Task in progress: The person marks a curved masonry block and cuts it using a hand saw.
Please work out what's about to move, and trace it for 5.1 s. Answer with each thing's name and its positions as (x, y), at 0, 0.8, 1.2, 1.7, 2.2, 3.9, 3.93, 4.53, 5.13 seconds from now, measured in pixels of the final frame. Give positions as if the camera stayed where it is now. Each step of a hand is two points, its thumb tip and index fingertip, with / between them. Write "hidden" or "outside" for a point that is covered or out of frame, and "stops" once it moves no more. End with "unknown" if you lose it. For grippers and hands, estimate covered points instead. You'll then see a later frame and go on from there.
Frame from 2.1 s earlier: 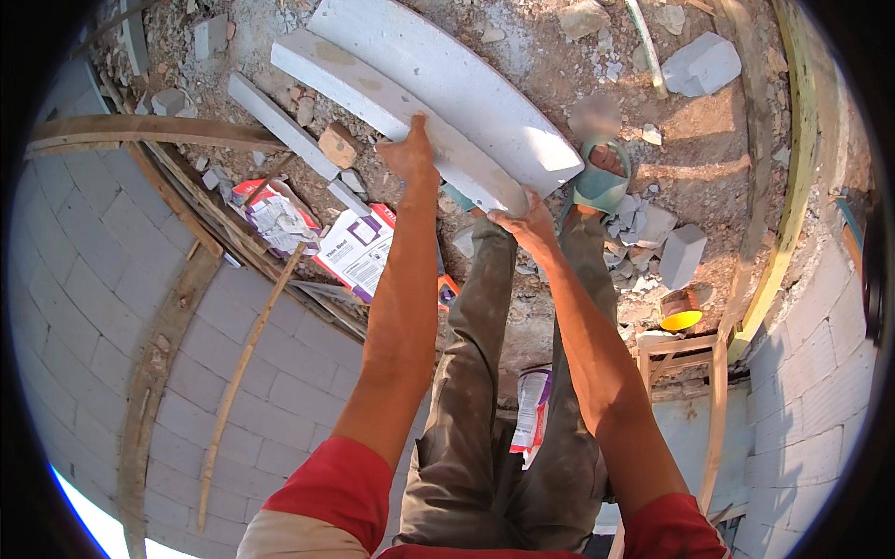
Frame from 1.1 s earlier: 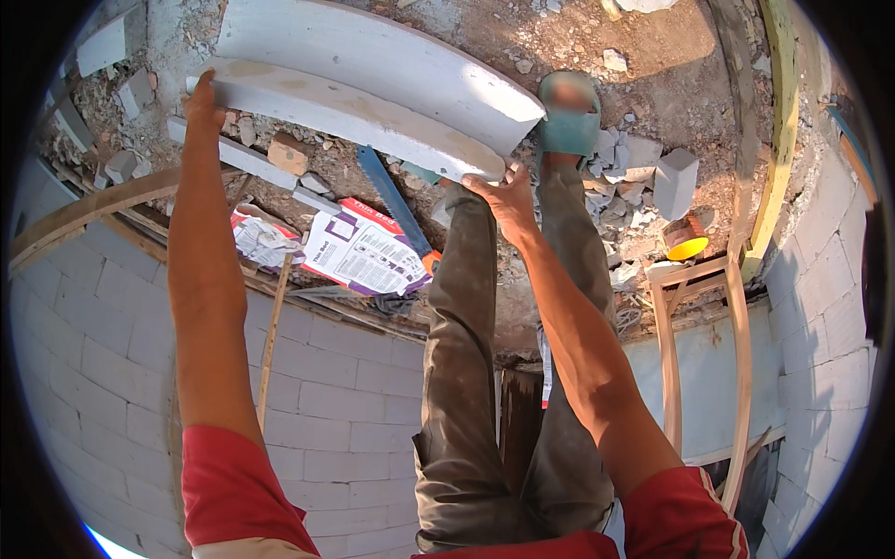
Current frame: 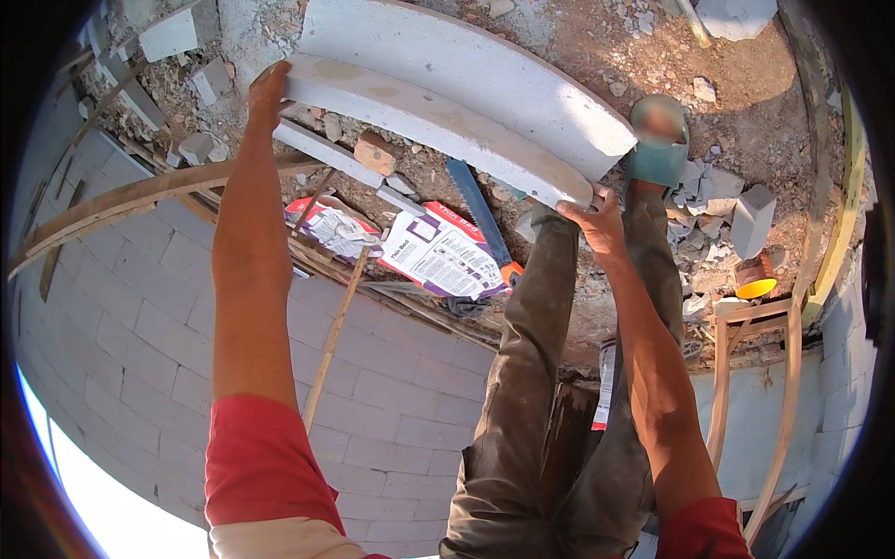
right hand: (562, 204)/(587, 186) (568, 203)/(586, 186) (567, 204)/(586, 188) (569, 205)/(586, 188) (573, 204)/(587, 187) (567, 202)/(576, 185) (566, 202)/(576, 185) (475, 238)/(486, 226) (490, 226)/(499, 226)

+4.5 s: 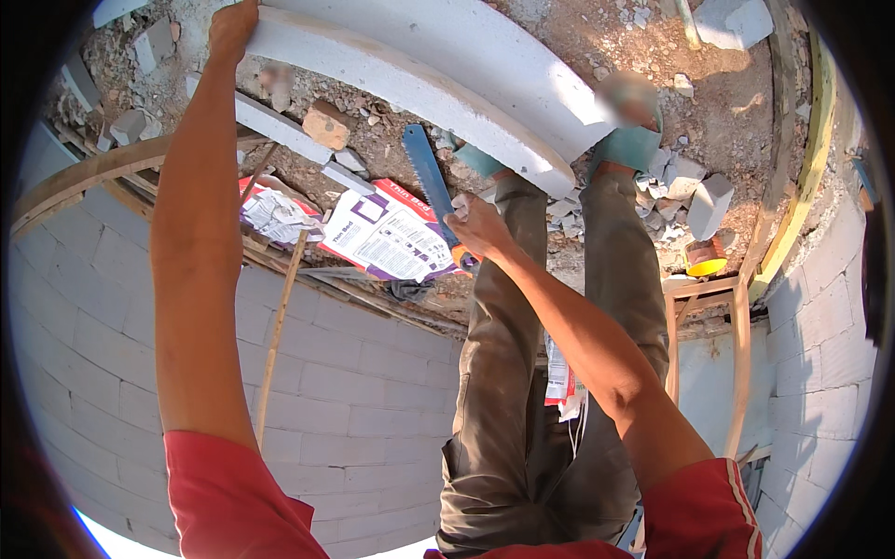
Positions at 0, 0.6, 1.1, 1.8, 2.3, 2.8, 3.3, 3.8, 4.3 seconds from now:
narrow white masonry block: (420, 88) (435, 88) (440, 77) (435, 75) (439, 75) stops
blue hand saw with orange handle: (436, 193) (452, 199) (452, 229) outside (399, 7) (389, 21) (380, 21) (393, 32) (443, 52)
left hand: (248, 8)/(242, 12) outside/(266, 6) outside/(272, 1) outside/(275, 6) (276, 2)/(268, 7) (265, 8)/outside stops
right hand: (449, 215)/(460, 203) (452, 204)/(461, 205) (455, 256)/(450, 249) outside (441, 20)/outside (412, 23)/outside (415, 24)/outside (446, 48)/(392, 12) (503, 79)/(447, 32)

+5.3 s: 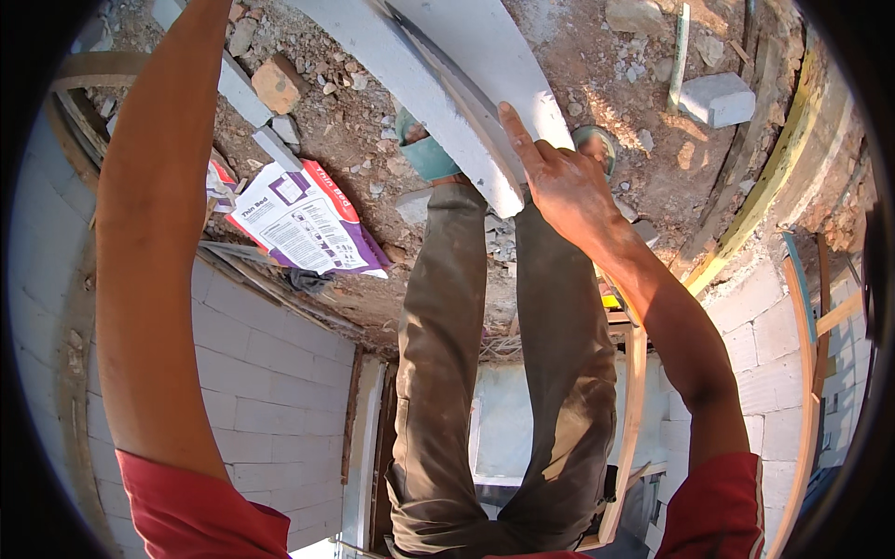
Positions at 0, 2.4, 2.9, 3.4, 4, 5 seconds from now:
narrow white masonry block: (413, 77) hidden hidden (336, 71) (335, 72) (321, 72)
blue hand saw with orange handle: (489, 119) (566, 235) (567, 242) (591, 257) (596, 279) (585, 269)
right hand: (539, 172)/(512, 105) (602, 288)/(585, 246) (599, 292)/(584, 251) (601, 291)/(610, 254) (600, 300)/(616, 267) (596, 286)/(601, 250)

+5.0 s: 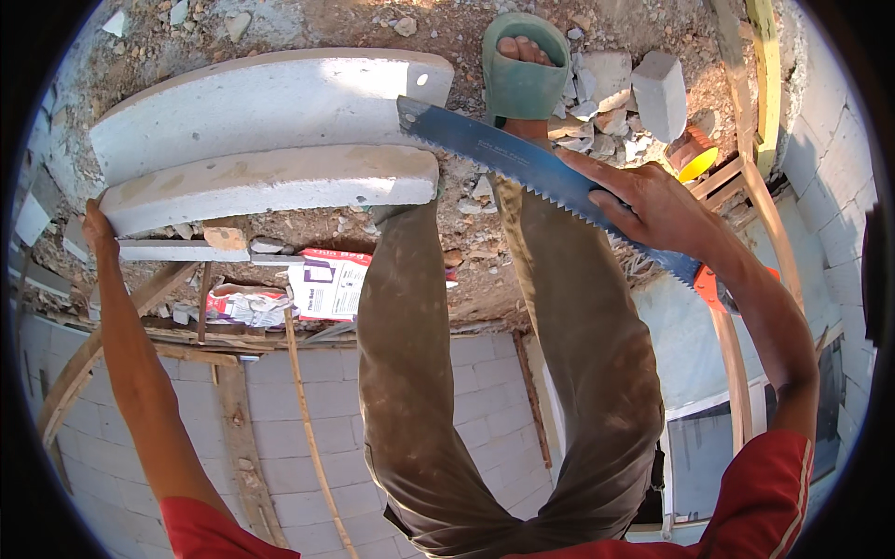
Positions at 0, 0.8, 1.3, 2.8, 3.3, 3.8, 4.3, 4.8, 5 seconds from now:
narrow white masonry block: (268, 179) (272, 177) (276, 175) (279, 170) (282, 165) (285, 160) (286, 153) stops
blue hand saw with orange handle: (566, 189) (558, 192) (559, 193) (559, 195) (545, 161) (432, 151) (422, 152) (512, 165) (539, 171)
right hand: (603, 200)/(570, 150) (601, 203)/(566, 154) (602, 201)/(565, 155) (600, 204)/(565, 157) (599, 180)/(555, 127) (531, 164)/(445, 137) (517, 162)/(430, 139) (596, 188)/(524, 155) (619, 196)/(560, 169)

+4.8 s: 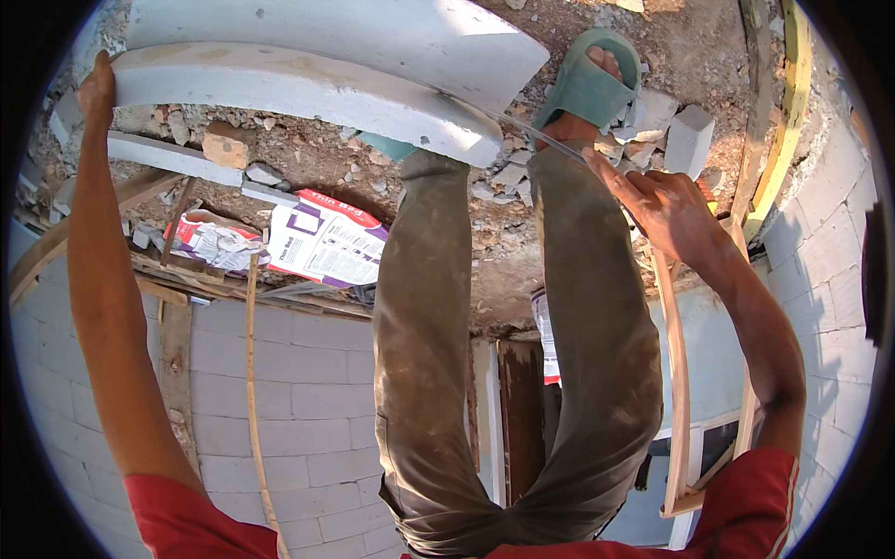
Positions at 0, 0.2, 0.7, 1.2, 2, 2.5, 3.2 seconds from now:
narrow white masonry block: (308, 84) (310, 81) (302, 88) (305, 87) (316, 80) (317, 76) (230, 198)
blue hand saw with orange handle: (576, 157) (595, 170) (582, 153) (621, 180) (559, 146) (640, 182) (698, 190)
left hand: (100, 53)/(109, 56) (102, 52)/(110, 54) (101, 55)/(108, 58) (101, 54)/(102, 63) (106, 52)/(113, 53) (119, 49)/(126, 51) (91, 293)/(90, 269)
right hand: (641, 201)/(596, 151) (655, 214)/(621, 174) (647, 202)/(605, 154) (675, 228)/(639, 183) (630, 193)/(578, 141) (688, 234)/(665, 186) (709, 175)/(715, 109)

